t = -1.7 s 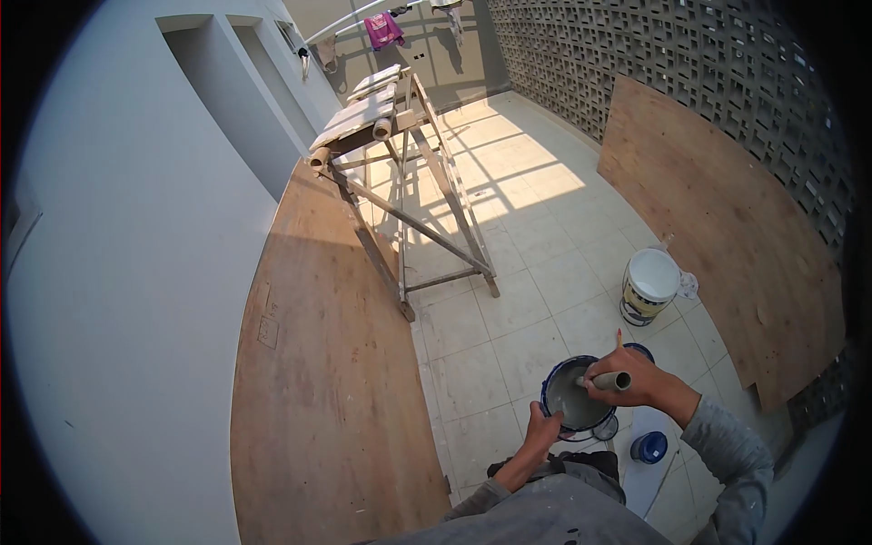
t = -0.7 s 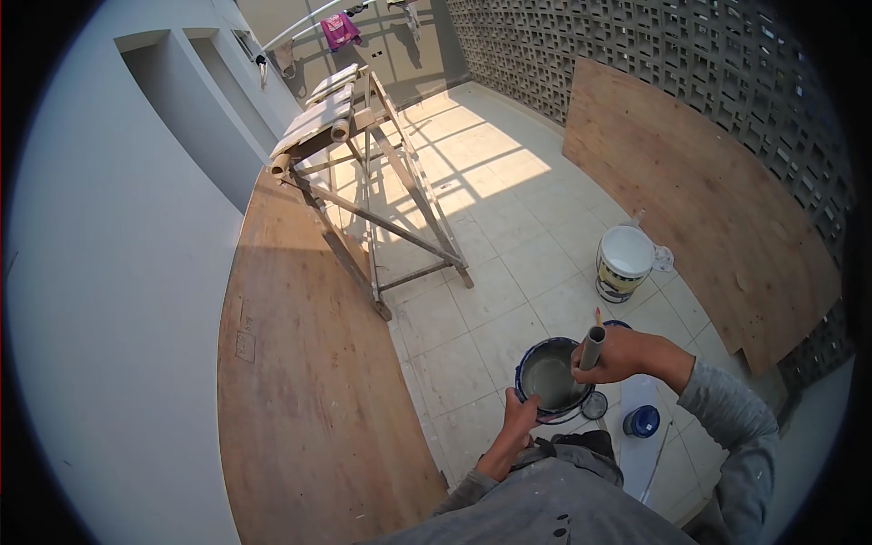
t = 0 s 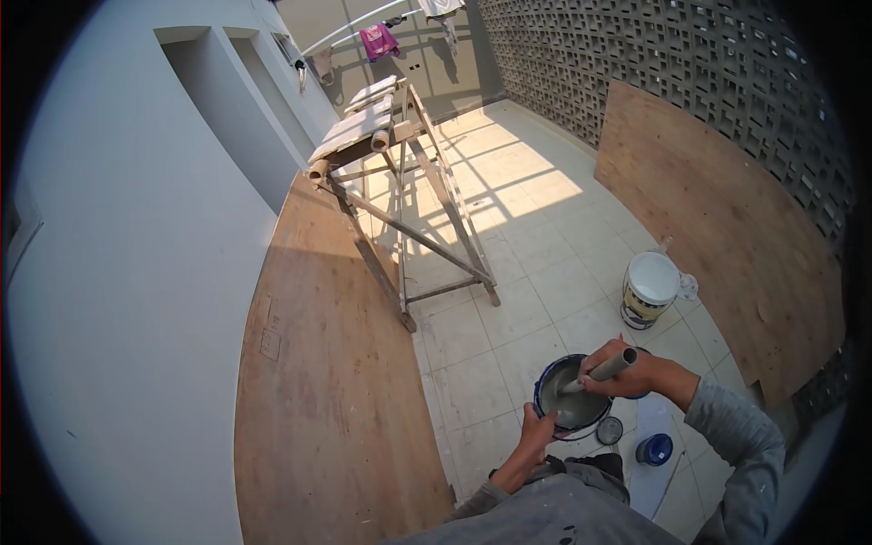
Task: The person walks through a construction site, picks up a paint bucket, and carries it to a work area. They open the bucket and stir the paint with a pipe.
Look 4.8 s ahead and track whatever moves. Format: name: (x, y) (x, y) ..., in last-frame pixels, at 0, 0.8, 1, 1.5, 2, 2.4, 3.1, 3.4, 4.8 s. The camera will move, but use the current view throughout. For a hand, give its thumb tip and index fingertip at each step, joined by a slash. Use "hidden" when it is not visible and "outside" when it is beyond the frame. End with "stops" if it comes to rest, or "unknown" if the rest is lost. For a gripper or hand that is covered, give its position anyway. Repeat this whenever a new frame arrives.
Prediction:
gray stirring pipe: (599, 372) (599, 389) (603, 382) (604, 383) (605, 389) (593, 383) (598, 385) (602, 381) (604, 372)
right hand: (592, 384)/(599, 386) (592, 396)/(595, 393) (597, 393)/(602, 390) (596, 394)/(599, 392) (586, 404)/(589, 396) (587, 393)/(592, 390) (583, 395)/(587, 391) (586, 400)/(587, 396) (593, 392)/(596, 389)

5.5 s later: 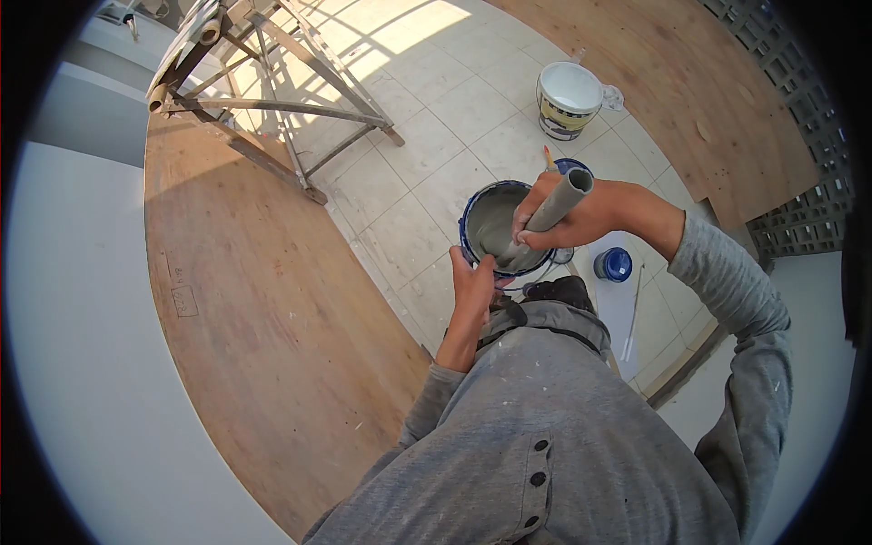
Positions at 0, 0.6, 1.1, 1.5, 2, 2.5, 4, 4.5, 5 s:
blue-rimmed bucket of gray paint: (505, 229) (508, 230) (513, 233) (528, 238) (529, 236) (526, 232) (537, 234) (536, 235) (530, 236)
gray stirring pipe: (544, 219) (552, 214) (557, 228) (556, 210) (576, 215) (578, 222) (561, 199) (573, 184) (589, 216)
left hand: (492, 254)/(482, 245) (495, 254)/(483, 247) (498, 259)/(486, 249) (506, 261)/(495, 250) stops
right hand: (534, 232)/(535, 229) (535, 232)/(537, 230) (541, 239)/(542, 236) (548, 234)/(552, 230) (561, 228)/(562, 226) (563, 239)/(563, 234) (555, 215)/(560, 212) (558, 216)/(559, 212) (571, 237)/(569, 233)

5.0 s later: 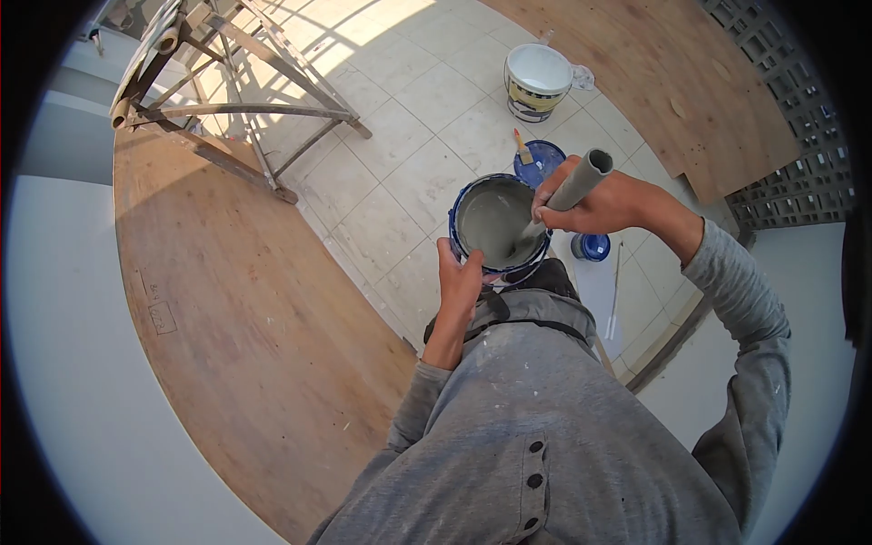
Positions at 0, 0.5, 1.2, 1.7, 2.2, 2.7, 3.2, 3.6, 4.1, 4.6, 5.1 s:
blue-rimmed bucket of gray paint: (500, 223) (492, 234) (493, 240) (490, 242) (489, 245) (499, 249) (499, 245) (492, 242) (480, 238) (475, 229) (484, 233)
gray stirring pipe: (560, 202) (596, 218) (596, 235) (595, 251) (597, 265) (550, 244) (535, 244) (549, 227) (524, 232) (501, 230) (506, 207)
left hand: (480, 248)/(469, 239) (475, 261)/(463, 252) (475, 265)/(463, 258) (473, 268)/(461, 261) (471, 271)/(460, 264) (480, 275)/(468, 266) (480, 272)/(468, 263) (475, 269)/(463, 262) (467, 264)/(455, 257) (462, 257)/(449, 251) (466, 258)/(451, 250)
right hand: (542, 225)/(540, 220) (585, 224)/(579, 217) (586, 240)/(575, 233) (585, 258)/(576, 249) (585, 272)/(578, 262) (527, 253)/(527, 248) (525, 250)/(529, 240) (532, 242)/(536, 234) (512, 251)/(512, 243) (502, 243)/(501, 234) (502, 228)/(497, 214)

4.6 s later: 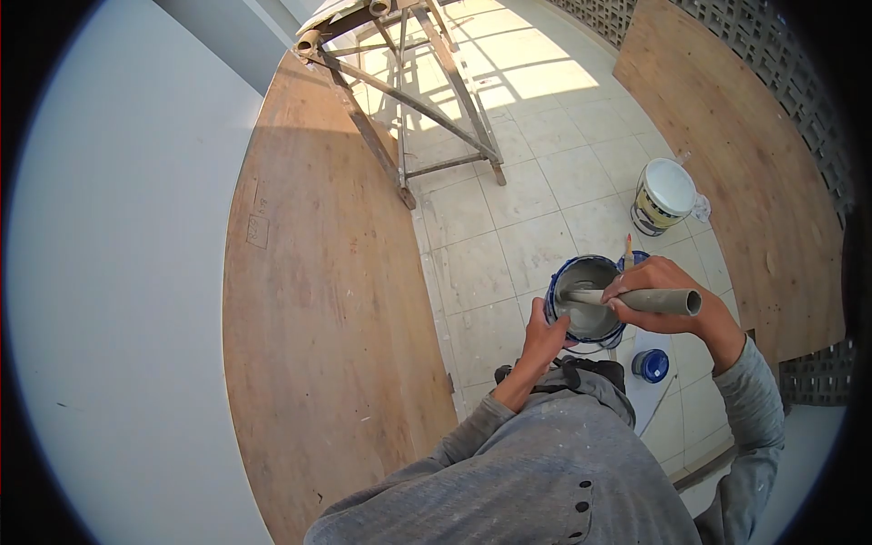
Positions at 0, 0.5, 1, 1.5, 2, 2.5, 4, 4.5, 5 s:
gray stirring pipe: (627, 298) (633, 285) (645, 294) (629, 293) (636, 275) (640, 297) (642, 284) (644, 300) (626, 294)

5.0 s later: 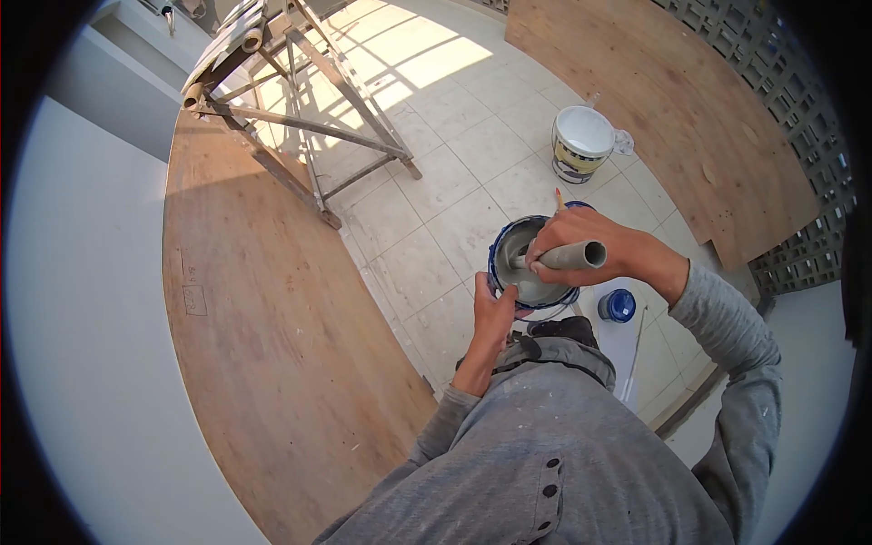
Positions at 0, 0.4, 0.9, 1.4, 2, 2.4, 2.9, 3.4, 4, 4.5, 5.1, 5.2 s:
blue-rimmed bucket of gray paint: (534, 263) (527, 266) (528, 258) (535, 256) (530, 253) (528, 257) (526, 254) (526, 260) (563, 281) (593, 285) (602, 285) (601, 283)
gray stirring pipe: (552, 258) (574, 247) (564, 264) (550, 246) (557, 249) (575, 227) (563, 268) (630, 291) (622, 348) (654, 365) (663, 369) (665, 364)
left hand: (511, 286)/(502, 278) (508, 285)/(497, 278) (510, 281)/(501, 272) (513, 278)/(504, 270) (509, 276)/(499, 268) (507, 280)/(497, 273) (507, 278)/(498, 272) (503, 279)/(493, 272) (539, 285)/(532, 274) (570, 289)/(565, 276) (582, 291)/(574, 277) (580, 290)/(573, 277)
right hand: (552, 265)/(556, 256) (558, 264)/(557, 261) (557, 270)/(560, 267) (548, 261)/(547, 255) (556, 254)/(555, 248) (557, 246)/(558, 242) (559, 268)/(564, 264) (624, 295)/(618, 284) (620, 355)/(619, 341) (647, 371)/(652, 358) (656, 371)/(665, 359) (656, 370)/(665, 358)

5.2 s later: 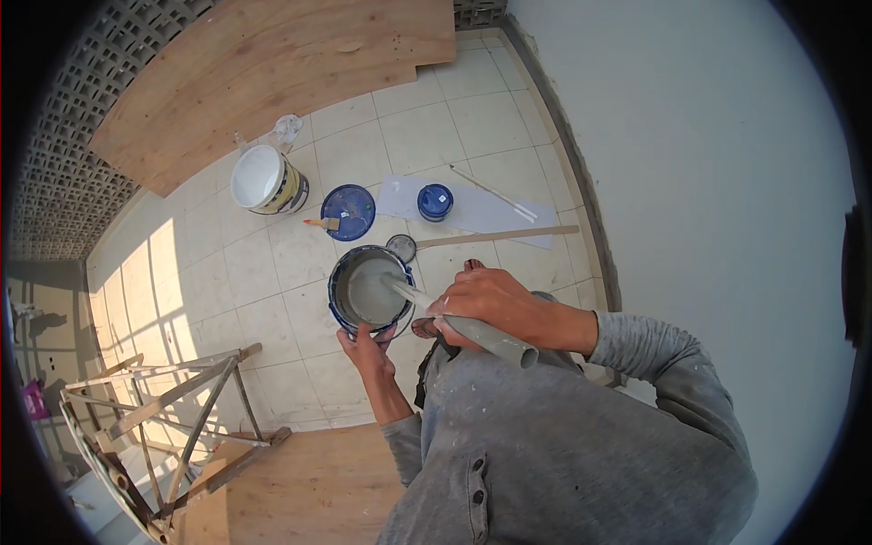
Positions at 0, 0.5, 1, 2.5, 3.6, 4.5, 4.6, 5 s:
gray stirring pipe: (452, 319) (446, 317) (459, 309) (440, 300) (442, 293) (445, 299) (447, 296) (454, 289)
right hand: (453, 333)/(444, 319) (442, 329)/(439, 316) (455, 322)/(449, 306) (472, 303)/(456, 299) (483, 299)/(470, 293) (481, 296)/(467, 291) (480, 297)/(465, 291) (482, 292)/(468, 284)

